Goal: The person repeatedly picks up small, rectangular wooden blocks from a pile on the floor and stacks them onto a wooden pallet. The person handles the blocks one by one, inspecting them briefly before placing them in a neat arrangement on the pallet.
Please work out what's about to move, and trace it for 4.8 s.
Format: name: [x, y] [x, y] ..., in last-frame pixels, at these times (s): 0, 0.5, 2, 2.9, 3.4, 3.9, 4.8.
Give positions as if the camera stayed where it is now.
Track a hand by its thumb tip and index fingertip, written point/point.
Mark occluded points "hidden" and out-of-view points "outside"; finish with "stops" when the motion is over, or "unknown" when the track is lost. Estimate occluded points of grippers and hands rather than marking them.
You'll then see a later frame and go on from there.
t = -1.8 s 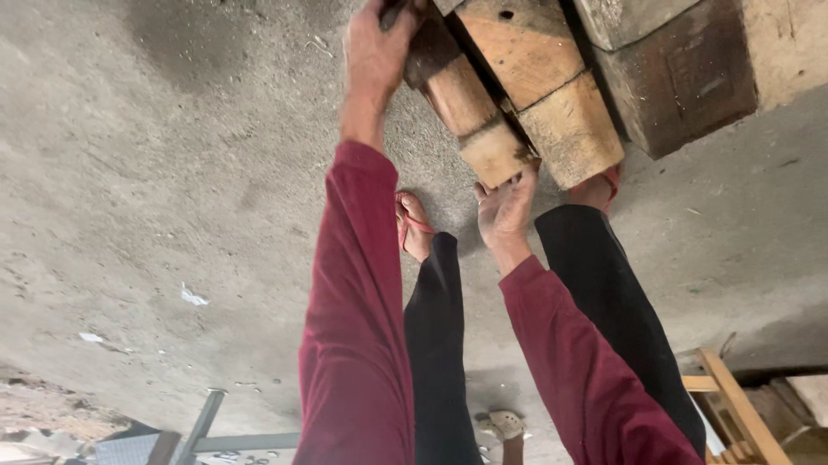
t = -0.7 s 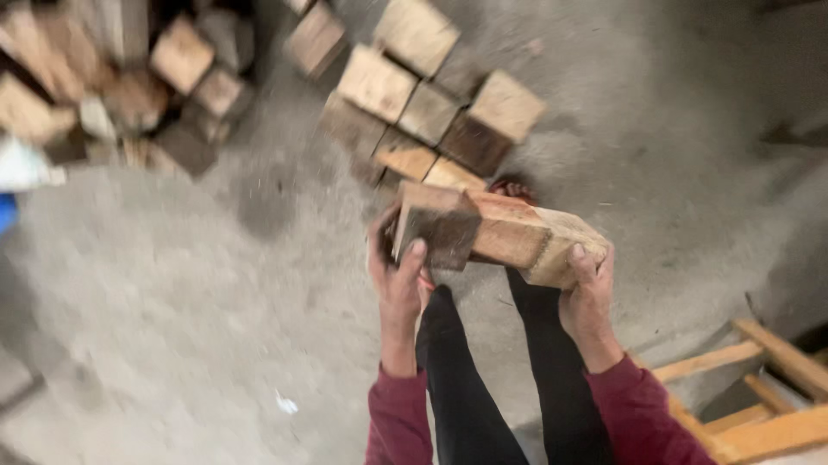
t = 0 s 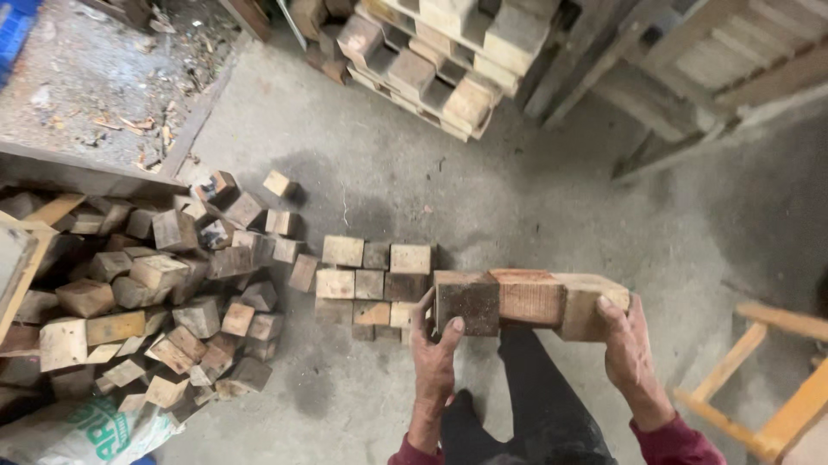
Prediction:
row of three wooden blocks (dark, reddish, pale): [529, 301] [529, 117] outside outside outside outside hidden
left hand: [459, 319]/[436, 288] [464, 148]/[431, 142] outside outside outside outside outside
right hand: [605, 300]/[604, 282] [612, 89]/[604, 95] outside outside outside outside outside

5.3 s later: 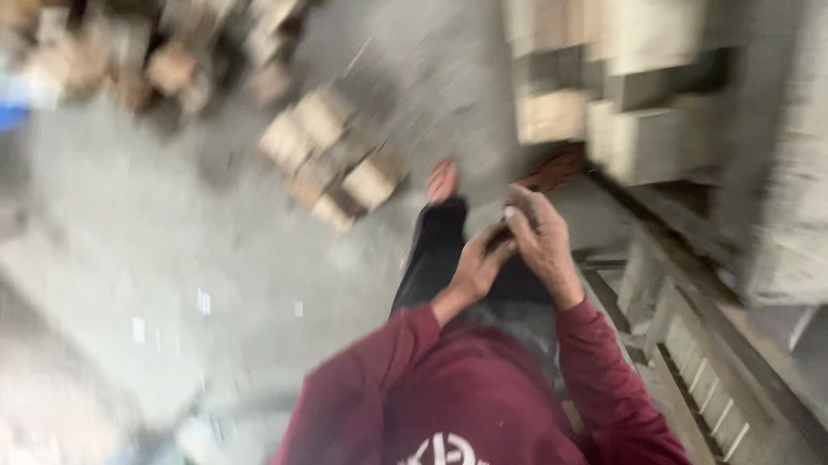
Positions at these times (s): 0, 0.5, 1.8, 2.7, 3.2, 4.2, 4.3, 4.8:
row of three wooden blocks (pale, grey-brown, tan): hidden [221, 230] [297, 200] [239, 231] [351, 190] outside outside outside
left hand: [511, 242]/[512, 227] [389, 261]/[391, 250] [300, 179]/[289, 167] [240, 221]/[233, 215] [307, 178]/[299, 161] outside outside outside
right hand: [513, 210]/[514, 188] [362, 260]/[356, 249] [335, 212]/[352, 213] [306, 251]/[314, 246] [421, 221]/[439, 213] outside outside outside

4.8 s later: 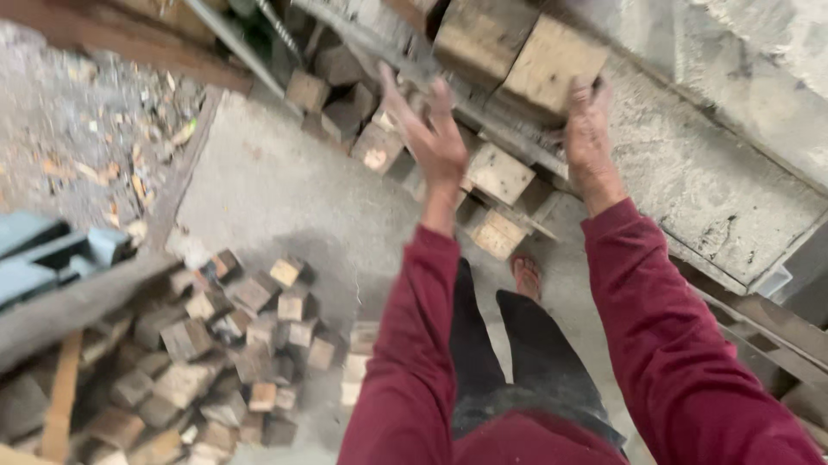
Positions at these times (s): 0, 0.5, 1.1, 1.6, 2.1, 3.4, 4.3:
left hand: [437, 109]/[391, 85] [503, 347]/[499, 334] [465, 440]/[464, 429] [376, 423]/[360, 429] [377, 396]/[354, 414] [372, 400]/[356, 419] [377, 396]/[355, 413]
right hand: [583, 85]/[607, 77] [499, 361]/[492, 344] [463, 442]/[463, 437] [446, 403]/[454, 398] [442, 402]/[437, 397] [446, 407]/[438, 403] [447, 408]/[439, 404]

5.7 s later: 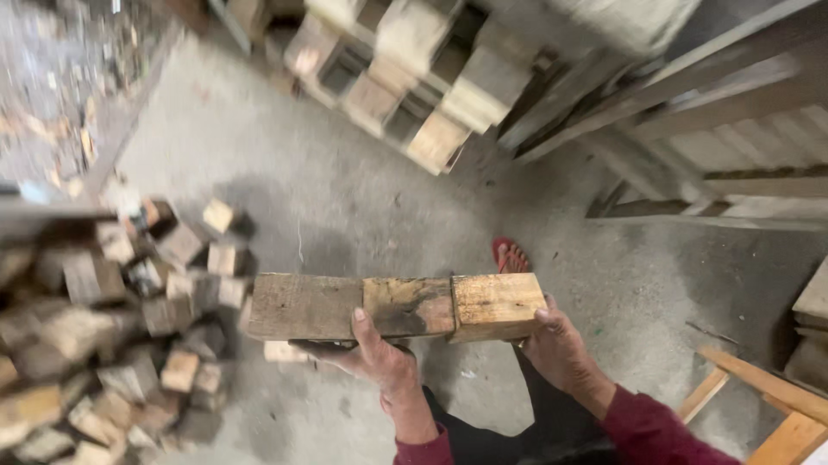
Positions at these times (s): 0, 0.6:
row of three wooden blocks (long grey, stained orange, yellow): [405, 306] outside
left hand: [365, 314]/[284, 334] outside
right hand: [539, 310]/[519, 286] [713, 65]/[646, 70]

